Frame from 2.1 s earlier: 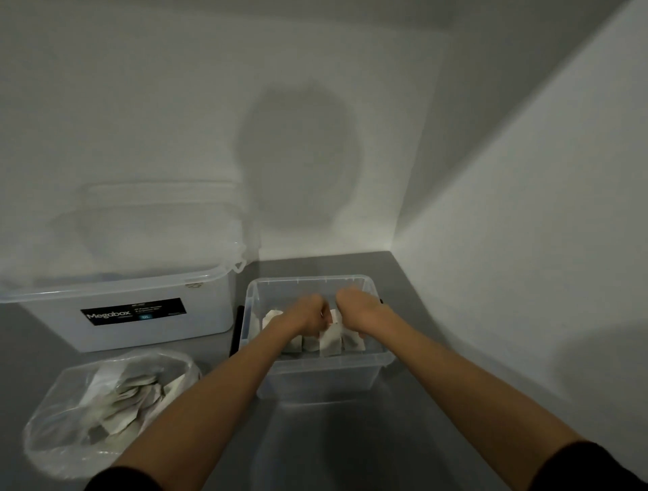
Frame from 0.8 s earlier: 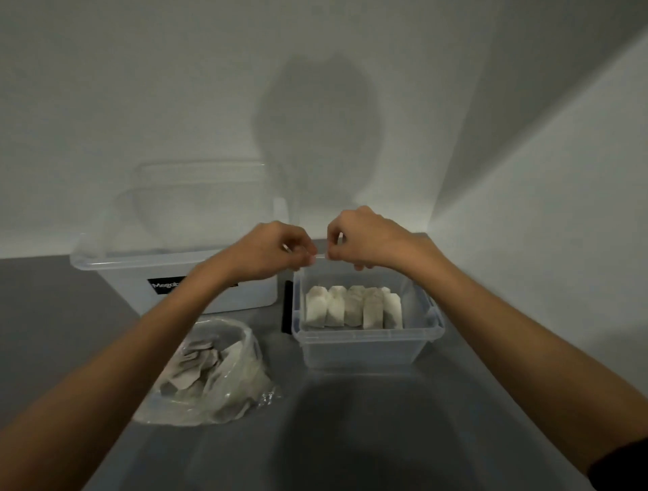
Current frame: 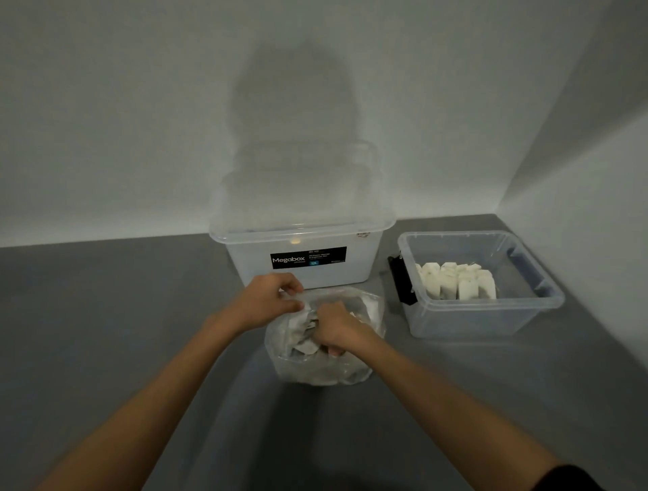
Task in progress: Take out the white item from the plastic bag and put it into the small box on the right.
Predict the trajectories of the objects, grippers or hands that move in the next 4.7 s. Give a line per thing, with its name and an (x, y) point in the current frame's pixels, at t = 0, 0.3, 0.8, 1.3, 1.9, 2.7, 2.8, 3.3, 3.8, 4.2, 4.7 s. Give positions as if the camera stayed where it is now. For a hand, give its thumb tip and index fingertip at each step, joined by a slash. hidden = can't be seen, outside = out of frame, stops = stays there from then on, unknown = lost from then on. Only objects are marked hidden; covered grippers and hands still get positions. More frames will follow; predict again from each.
white tea bag: hidden hidden (323, 297) (296, 293) (297, 300) (308, 284) (299, 273) (325, 272) (415, 235) (464, 262) (436, 287)
white tea bag: hidden hidden hidden hidden hidden (338, 294) (339, 287) (334, 270) (440, 227) (493, 253) (457, 285)
left hand: (301, 305)/(302, 292) (296, 305)/(303, 284) (329, 303)/(328, 302) (297, 290)/(300, 289) (293, 291)/(295, 290) (304, 291)/(311, 283) (305, 292)/(307, 269) (332, 283)/(329, 284) (421, 239)/(418, 235) (460, 245)/(468, 248) (437, 269)/(432, 269)
right hand: (327, 339)/(325, 341) (322, 331)/(323, 340) (329, 289)/(328, 286) (333, 310)/(327, 320) (315, 322)/(317, 330) (356, 286)/(352, 284) (358, 285)/(352, 285) (353, 272)/(354, 289) (444, 228)/(447, 228) (493, 239)/(486, 241) (459, 268)/(451, 270)

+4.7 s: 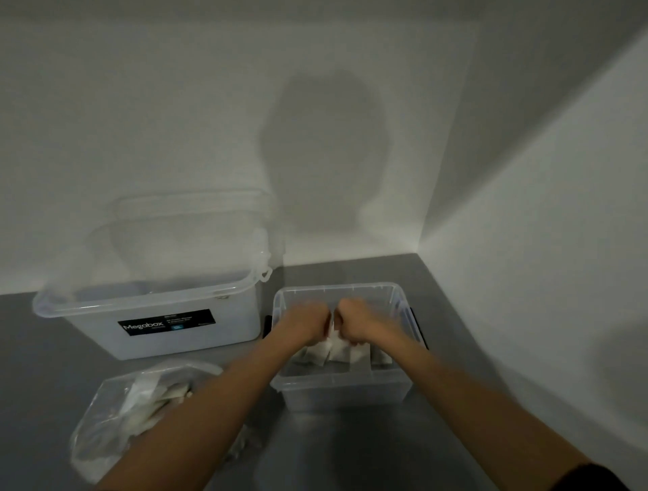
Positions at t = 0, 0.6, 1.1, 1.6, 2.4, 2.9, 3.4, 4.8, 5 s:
left hand: (323, 327)/(323, 326) (314, 324)/(315, 323) (318, 312)/(316, 312) (170, 340)/(168, 340) (110, 385)/(132, 371) (131, 372)/(142, 358) (134, 370)/(148, 359) (139, 354)/(147, 354) (141, 364)/(144, 365)
right hand: (344, 326)/(339, 328) (341, 322)/(337, 326) (338, 304)/(334, 306) (170, 324)/(171, 328) (158, 411)/(163, 404) (166, 383)/(158, 391) (163, 378)/(164, 375) (157, 372)/(154, 370) (158, 374)/(150, 371)

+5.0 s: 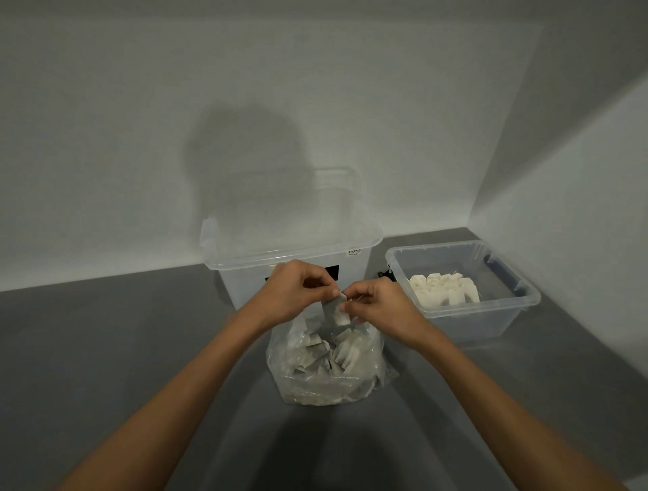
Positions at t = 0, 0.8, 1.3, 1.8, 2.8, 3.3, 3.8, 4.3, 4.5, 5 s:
white tea bag: (337, 311) (331, 296) (346, 284) (434, 249) (419, 304) (424, 294) hidden hidden hidden hidden
white tea bag: hidden (341, 278) (364, 278) (465, 242) (439, 299) (438, 296) hidden hidden hidden hidden
left hand: (339, 292)/(340, 294) (338, 282)/(333, 286) (355, 275)/(350, 275) (424, 240)/(428, 233) (406, 276)/(402, 278) (429, 251)/(422, 249) (353, 266)/(350, 265) (296, 328)/(300, 326) stops
right hand: (342, 305)/(334, 303) (343, 295)/(349, 288) (354, 264)/(353, 259) (457, 230)/(448, 227) (433, 283)/(431, 288) (441, 255)/(436, 260) (376, 248)/(371, 253) (328, 343)/(328, 342) (324, 351)/(325, 346) (335, 333)/(332, 343)

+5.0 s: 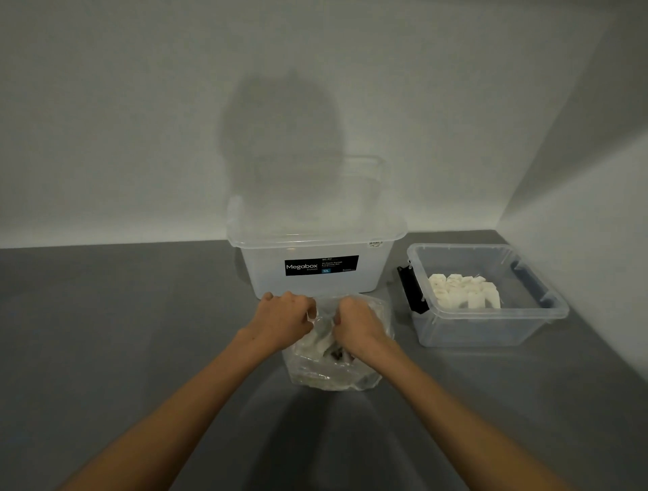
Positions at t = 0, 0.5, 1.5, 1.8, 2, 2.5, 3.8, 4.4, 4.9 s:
white tea bag: hidden (351, 296) (327, 301) (344, 277) (380, 254) (470, 284) (462, 305) stops
white tea bag: hidden (363, 308) (364, 321) (394, 297) (444, 257) (501, 271) (483, 306) stops
left hand: (313, 315)/(315, 309) (347, 294)/(338, 297) (326, 281)/(326, 285) (349, 265)/(347, 265) (387, 242)/(385, 242) (481, 270)/(481, 273) (461, 253)/(456, 250) (317, 300)/(311, 272) (312, 321)/(306, 293)
right hand: (347, 322)/(344, 330) (371, 299)/(372, 299) (367, 304)/(360, 302) (403, 277)/(393, 275) (459, 238)/(452, 241) (508, 257)/(500, 260) (479, 247)/(473, 246) (344, 314)/(344, 321) (328, 335)/(327, 326)

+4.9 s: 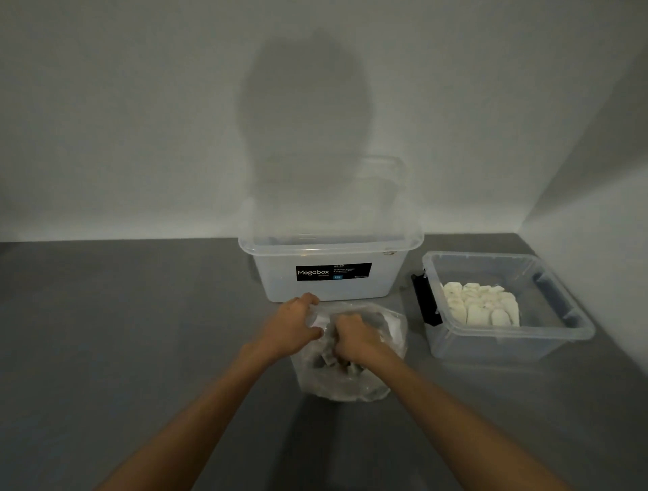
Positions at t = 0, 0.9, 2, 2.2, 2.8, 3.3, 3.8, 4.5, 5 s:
white tea bag: hidden (370, 293) (429, 256) (464, 253) (508, 304) (487, 318) (505, 321) (536, 317) hidden
white tea bag: hidden (383, 281) (474, 254) (517, 251) (526, 305) (511, 313) (536, 305) (552, 311) hidden
left hand: (322, 330)/(317, 301) (369, 308)/(365, 306) (415, 238)/(423, 237) (452, 236)/(462, 231) (499, 294)/(509, 290) (494, 307)/(493, 299) (500, 309)/(500, 302) (459, 262)/(460, 259) (335, 317)/(336, 320)
right hand: (338, 344)/(337, 334) (382, 289)/(384, 293) (479, 243)/(473, 247) (524, 235)/(510, 238) (528, 279)/(519, 283) (511, 287)/(501, 290) (532, 272)/(520, 273) (478, 250)/(470, 253) (356, 339)/(351, 338)

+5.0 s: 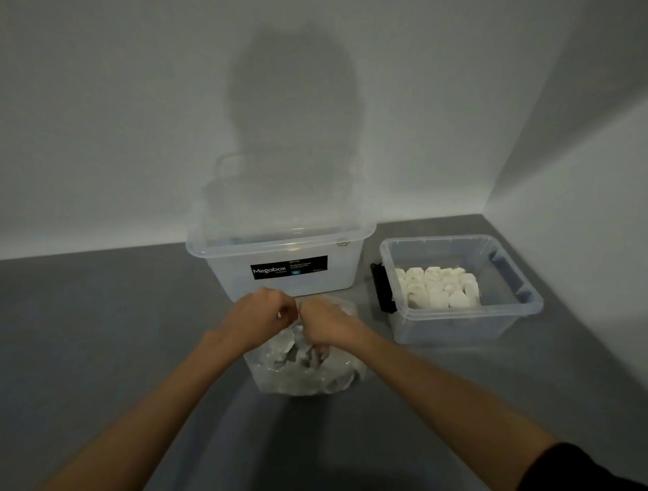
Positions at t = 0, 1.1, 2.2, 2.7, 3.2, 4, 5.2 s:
white tea bag: hidden (275, 310) (264, 312) (265, 306) (375, 256) (428, 298) (443, 298)
white tea bag: hidden hidden hidden (310, 342) (421, 262) (447, 299) (462, 298)
left hand: (290, 314)/(292, 317) (273, 295)/(276, 293) (262, 298)/(266, 297) (262, 288)/(265, 292) (376, 236)/(377, 237) (428, 282)/(423, 285) (407, 242)/(397, 238)
right hand: (314, 334)/(309, 333) (284, 338)/(293, 336) (286, 358)/(290, 347) (323, 330)/(318, 325) (427, 260)/(426, 255) (449, 286)/(445, 289) (415, 228)/(416, 232)

